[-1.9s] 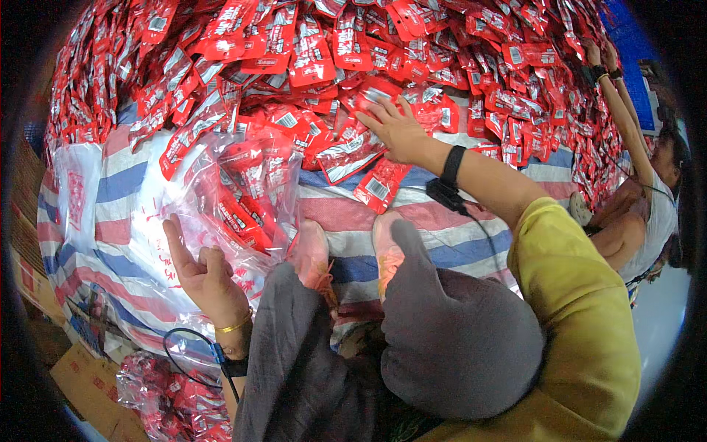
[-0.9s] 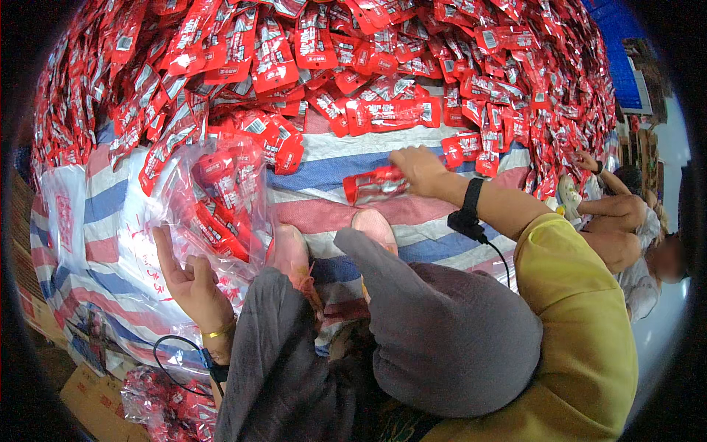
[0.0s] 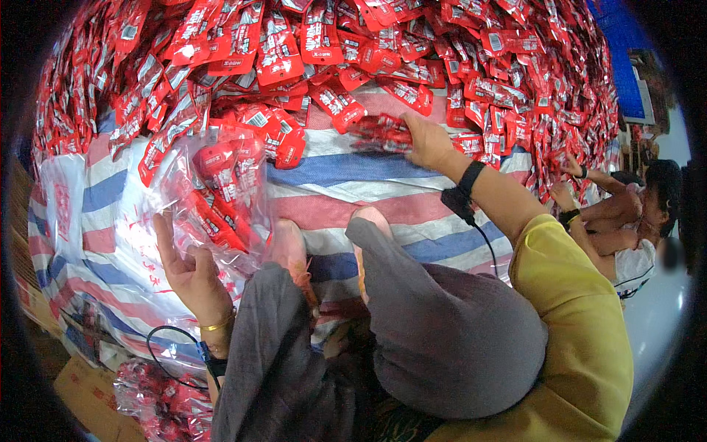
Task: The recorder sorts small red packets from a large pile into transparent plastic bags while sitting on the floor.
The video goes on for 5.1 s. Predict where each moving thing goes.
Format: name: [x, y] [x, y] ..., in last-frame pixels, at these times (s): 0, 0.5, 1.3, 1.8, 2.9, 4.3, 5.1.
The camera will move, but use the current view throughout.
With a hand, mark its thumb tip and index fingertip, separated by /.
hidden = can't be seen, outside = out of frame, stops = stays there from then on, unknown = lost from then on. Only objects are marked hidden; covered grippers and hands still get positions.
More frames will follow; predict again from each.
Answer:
clear plastic bag with red print: [219, 197] [210, 207] [204, 274] [563, 328] [490, 361] hidden hidden
clear plastic bag with red print: hidden hidden hidden hidden hidden [173, 211] [191, 229]
bunch of red snack packets: [381, 133] [284, 215] hidden hidden hidden hidden hidden
left hand: [203, 249]/[157, 216] [267, 264]/[221, 188] [164, 315]/[128, 284] outside unknown
right hand: [406, 152]/[404, 119] [243, 223]/[240, 196] [224, 260]/[218, 246] [576, 329]/[561, 326] [508, 360]/[508, 363] outside [427, 204]/[428, 168]

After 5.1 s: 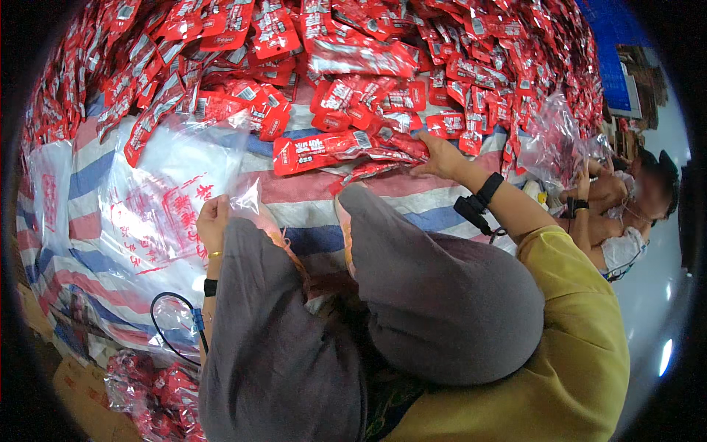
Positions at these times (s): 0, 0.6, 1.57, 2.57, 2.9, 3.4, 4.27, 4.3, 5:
clear plastic bag with red print: [177, 199] [181, 191] [171, 198] [168, 203] [171, 204] [171, 202] [167, 206] [165, 208] [173, 203]
bunch of red snack packets: [376, 155] [352, 151] [295, 154] [300, 178] [303, 180] [305, 181] [259, 201] [257, 202] [296, 165]
left hand: [222, 198]/[225, 202] [197, 204]/[200, 205] [199, 204]/[197, 207] [200, 216]/[196, 233] [193, 218]/[198, 227] [200, 217]/[201, 222] [182, 213]/[186, 228] [178, 215]/[184, 229] [231, 216]/[220, 213]
right hand: [412, 172]/[412, 138] [401, 150]/[385, 133] [323, 171]/[321, 115] [330, 167]/[322, 129] [332, 197]/[311, 149] [339, 184]/[316, 150] [278, 227]/[275, 181] [278, 229]/[274, 186] [337, 174]/[315, 153]

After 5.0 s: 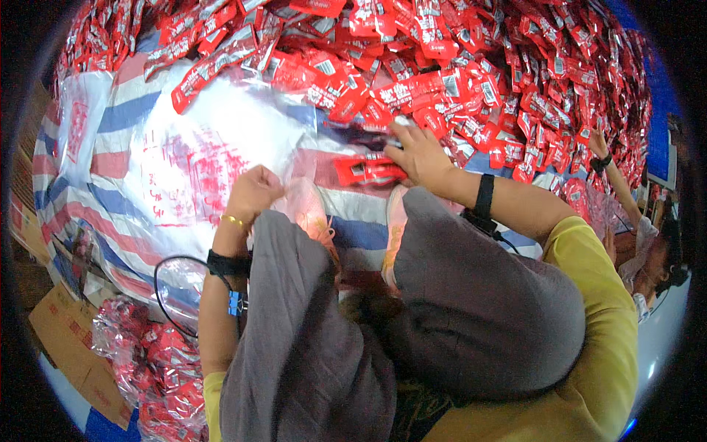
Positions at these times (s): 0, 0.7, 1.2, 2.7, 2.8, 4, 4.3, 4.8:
clear plastic bag with red print: [221, 160] [217, 134] [269, 70] [317, 110] [320, 109] [316, 109] [308, 112] [300, 115]
bunch of red snack packets: [365, 155] [291, 151] [229, 128] hidden hidden hidden hidden hidden
bunch of red snack packets: hidden hidden hidden [432, 143] [433, 138] [408, 130] [408, 126] [417, 151]
left hand: [283, 190]/[271, 184] [236, 146]/[232, 146] [339, 167]/[330, 161] [296, 150]/[304, 128] [298, 151]/[304, 130] [290, 162]/[282, 111] [283, 167]/[278, 117] [279, 167]/[278, 121]
right hand: [404, 175]/[388, 147] [318, 194]/[303, 154] [248, 119]/[254, 143] [440, 177]/[462, 145] [435, 175]/[462, 142] [427, 161]/[449, 130] [427, 148]/[450, 126] [432, 183]/[458, 142]

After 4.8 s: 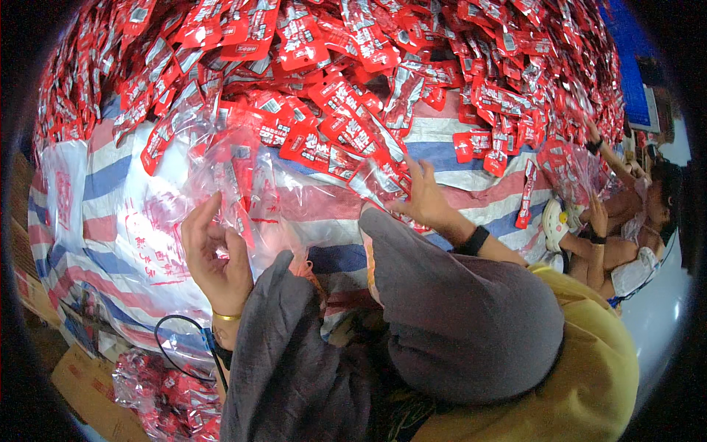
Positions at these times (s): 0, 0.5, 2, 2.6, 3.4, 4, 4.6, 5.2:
clear plastic bag with red print: [234, 182] [240, 188] [194, 186] [150, 222] [171, 220] [207, 226] [204, 227] [198, 227]
bunch of red snack packets: [370, 171] [328, 170] [185, 154] hidden hidden hidden hidden hidden
bunch of red snack packets: hidden hidden hidden hidden [343, 102] [436, 111] [387, 148] [327, 157]
left hand: [230, 232]/[215, 195] [234, 240]/[221, 204] [253, 267]/[200, 189] [153, 267]/[101, 235] [163, 263]/[116, 236] [191, 259]/[137, 229] stops
right hand: [392, 199]/[410, 152] [350, 189]/[358, 151] [198, 182]/[197, 173] outside/[232, 18] [360, 133]/[369, 103] [434, 146]/[466, 104] [402, 186]/[410, 158] [353, 185]/[357, 148]

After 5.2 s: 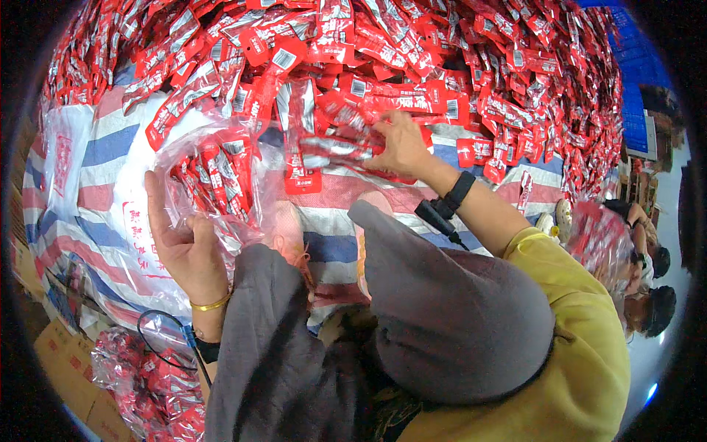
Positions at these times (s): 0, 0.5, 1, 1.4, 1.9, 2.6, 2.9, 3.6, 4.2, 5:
clear plastic bag with red print: [215, 182] [212, 185] [203, 179] [184, 201] [193, 182] [201, 169] [206, 168] [197, 173] [177, 162] [567, 297]
bunch of red snack packets: [342, 144] [352, 154] [258, 206] hidden hidden hidden hidden hidden hidden hidden
bunch of red snack packets: hidden hidden hidden hidden [311, 183] [376, 155] [396, 127] [291, 119] [189, 129] hidden
left hand: [201, 219]/[151, 177] [207, 219]/[150, 180] [246, 249]/[191, 176] [152, 246]/[108, 225] [170, 241]/[126, 217] [177, 230]/[134, 199] [180, 228]/[138, 195] [214, 211]/[161, 172] [199, 231]/[146, 157] [570, 352]/[610, 286]
right hand: [364, 173]/[371, 140] [369, 192]/[369, 159] [206, 183]/[223, 189] [202, 205]/[190, 185] [341, 195]/[322, 171] [396, 173]/[396, 133] [402, 169]/[414, 145] [319, 191]/[316, 153] [177, 151]/[183, 144] [580, 292]/[575, 278]

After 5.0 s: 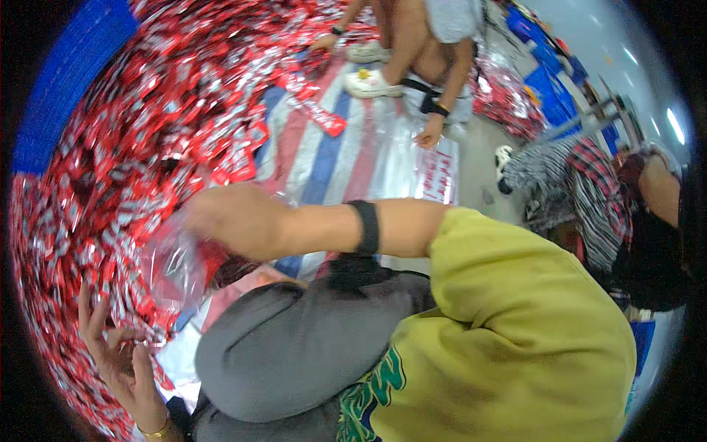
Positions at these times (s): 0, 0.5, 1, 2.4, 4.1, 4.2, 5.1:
clear plastic bag with red print: [199, 254] [492, 188] [479, 217] hidden hidden hidden hidden
clear plastic bag with red print: hidden hidden [186, 407] [204, 400] [210, 396] [203, 398] [177, 391]
bunch of red snack packets: hidden hidden hidden [175, 284] [156, 318] [160, 321] [183, 331]
left hand: [143, 348]/[112, 304] [185, 352]/[177, 337] [161, 399]/[153, 389] [225, 389]/[222, 386] [246, 400]/[254, 403] [232, 409]/[241, 410] [190, 391]/[182, 386]
right hand: [195, 236]/[197, 228] [500, 168]/[499, 169] [452, 195]/[456, 196] [185, 271]/[172, 266] [159, 310]/[144, 309] [165, 308]/[151, 304] [191, 322]/[176, 317]

